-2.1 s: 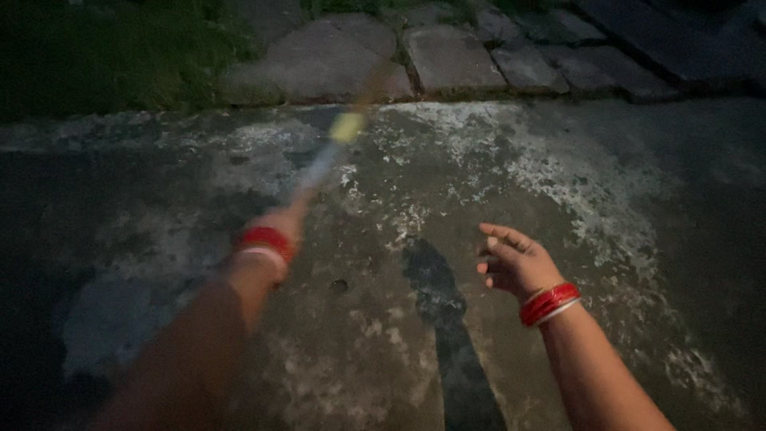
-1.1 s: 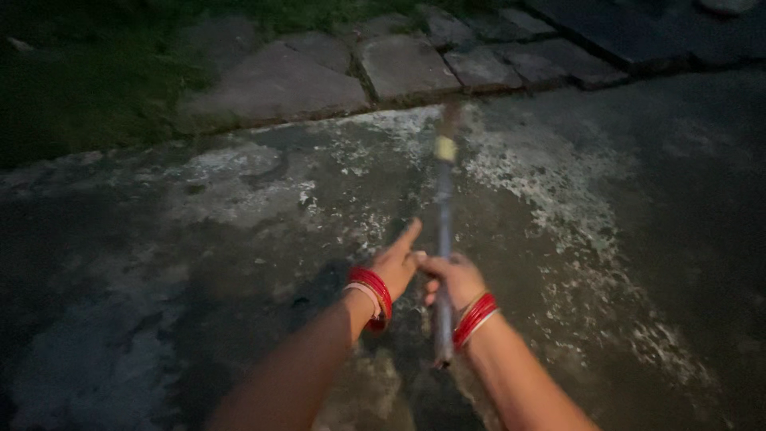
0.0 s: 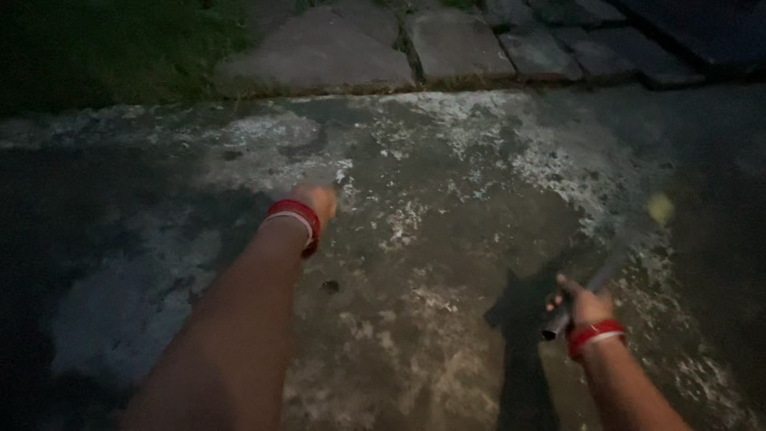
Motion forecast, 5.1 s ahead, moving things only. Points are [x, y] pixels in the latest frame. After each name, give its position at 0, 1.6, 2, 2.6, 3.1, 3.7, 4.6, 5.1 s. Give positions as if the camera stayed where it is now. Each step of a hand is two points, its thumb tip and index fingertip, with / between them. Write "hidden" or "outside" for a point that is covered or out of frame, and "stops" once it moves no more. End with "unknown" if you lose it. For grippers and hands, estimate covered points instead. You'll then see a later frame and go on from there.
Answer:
grass broom with silver handle and yellow band: [622, 254] [319, 171] [266, 210] [155, 292] [397, 141] [355, 163] [358, 149] outside
left hand: [315, 219]/[318, 215] [270, 200]/[275, 195] [256, 189]/[275, 173] [284, 207]/[298, 199] [287, 214]/[293, 208] [284, 216]/[289, 211] [267, 204]/[272, 201] [275, 211]/[279, 206]
right hand: [555, 276]/[560, 281] [393, 265]/[399, 263] unknown

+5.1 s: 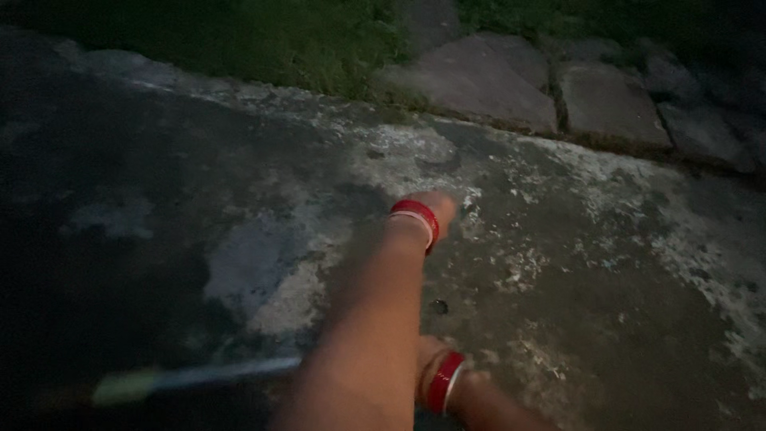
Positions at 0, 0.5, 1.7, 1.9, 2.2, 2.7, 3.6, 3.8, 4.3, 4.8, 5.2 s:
grass broom with silver handle and yellow band: [209, 375] [410, 190] [348, 270] [494, 217] [498, 170] [475, 154] [395, 145] [467, 167] [447, 190] [491, 257] [518, 265]
left hand: [431, 228]/[433, 224] [424, 227]/[427, 226] [447, 229]/[448, 227] [436, 229]/[439, 224] [446, 229]/[446, 223] [495, 205]/[467, 192] [372, 209]/[363, 196] [388, 212]/[396, 186] [386, 225]/[367, 215] [411, 252]/[405, 227] [414, 245]/[417, 227]
right hand: [406, 370]/[417, 367] [481, 297]/[485, 279] [532, 347]/[480, 327] [581, 325]/[581, 313] [570, 332]/[545, 293] [475, 244]/[488, 217] [495, 240]/[486, 217] [492, 235]/[483, 213] [494, 249]/[485, 228] [507, 229]/[510, 195] [539, 271]/[569, 244]

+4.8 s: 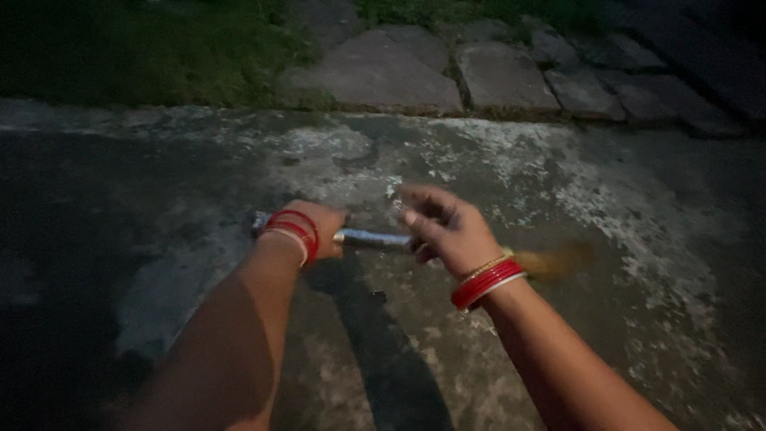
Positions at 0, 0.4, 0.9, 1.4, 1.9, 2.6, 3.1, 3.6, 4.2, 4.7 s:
grass broom with silver handle and yellow band: [413, 244] [439, 247] [455, 233] [457, 251] [413, 256] [369, 163] [349, 203] [391, 233] [351, 175] [405, 256]
left hand: [333, 253]/[327, 229] [335, 246]/[338, 227] [357, 239]/[361, 220] [359, 244]/[366, 227] [292, 254]/[284, 237] [273, 225]/[263, 207] [254, 245]/[240, 227] [287, 236]/[294, 217] [264, 235]/[257, 214] [295, 253]/[291, 231]
right hand: [408, 216]/[410, 182] [457, 250]/[484, 220] [483, 264]/[487, 255] [489, 262]/[483, 255] [457, 244]/[452, 237] [420, 228]/[415, 217] [428, 227]/[422, 220] [426, 226]/[417, 217] [432, 224]/[425, 216] [431, 233]/[425, 224]

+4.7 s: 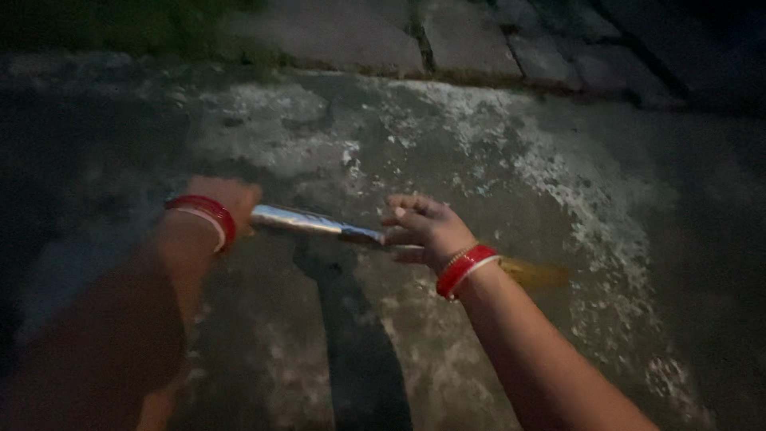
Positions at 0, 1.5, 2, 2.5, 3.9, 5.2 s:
grass broom with silver handle and yellow band: [369, 236] [300, 134] [344, 209] [374, 173] [381, 200] [512, 277]
left hand: [248, 236]/[242, 212] [224, 202]/[209, 187] [221, 219]/[215, 205] [258, 204]/[257, 191] [263, 219]/[267, 203] [392, 218]/[372, 220]
right hand: [397, 212]/[390, 202] [394, 206]/[385, 200] [399, 213]/[391, 203] [397, 212]/[386, 203] [408, 219]/[400, 215] [435, 245]/[423, 249]

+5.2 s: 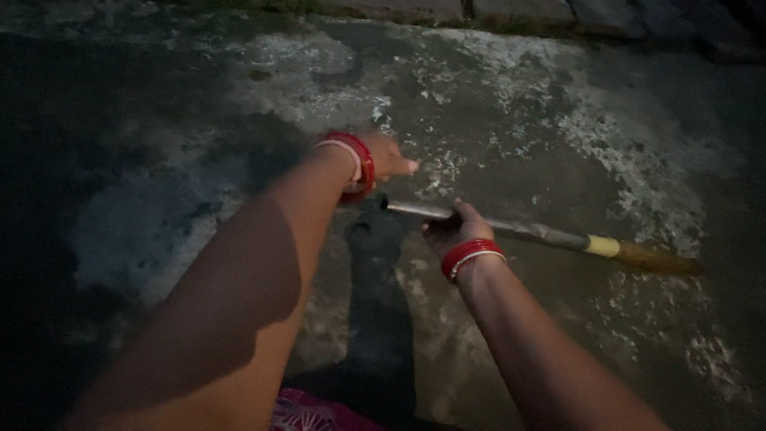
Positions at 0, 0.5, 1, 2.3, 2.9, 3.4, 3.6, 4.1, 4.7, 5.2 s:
grass broom with silver handle and yellow band: [539, 233] [414, 133] [432, 55] [419, 70] [248, 232] [199, 22] [44, 162] [152, 7] [16, 127] [63, 127]
left hand: [415, 167]/[393, 169] [339, 97]/[325, 110] [295, 109]/[292, 107] [330, 89]/[324, 93] [259, 51]/[243, 46] outside/[27, 49] outside outside outside outside
right hand: [458, 198]/[446, 202] [378, 166]/[372, 171] [382, 92]/[379, 98] [501, 148]/[471, 113] [351, 196]/[295, 213] [317, 106]/[327, 109] [194, 164]/[204, 177] [234, 91]/[234, 81] [170, 139]/[191, 126] [236, 158]/[250, 141]

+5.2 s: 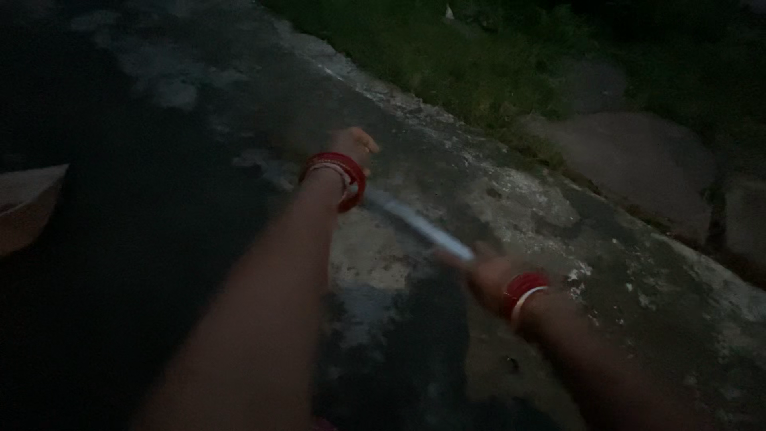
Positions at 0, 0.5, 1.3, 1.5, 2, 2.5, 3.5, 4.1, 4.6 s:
grass broom with silver handle and yellow band: [377, 199] [511, 179] [446, 166] [444, 146] [374, 165] [355, 172] [482, 212] [537, 219] [543, 233]
left hand: [359, 147]/[367, 152] [358, 149]/[361, 152] [299, 143]/[298, 142] [300, 142]/[301, 143] [287, 134]/[294, 140] [332, 153]/[337, 155] [398, 195]/[394, 193] [498, 250]/[475, 256] [458, 284]/[461, 269]
right hand: [457, 273]/[468, 263] [551, 260]/[549, 240] [485, 238]/[483, 231] [482, 230]/[485, 240] [439, 228]/[445, 237] [441, 253]/[435, 244] [561, 294]/[568, 301] [538, 271]/[521, 280] [522, 267]/[513, 256]

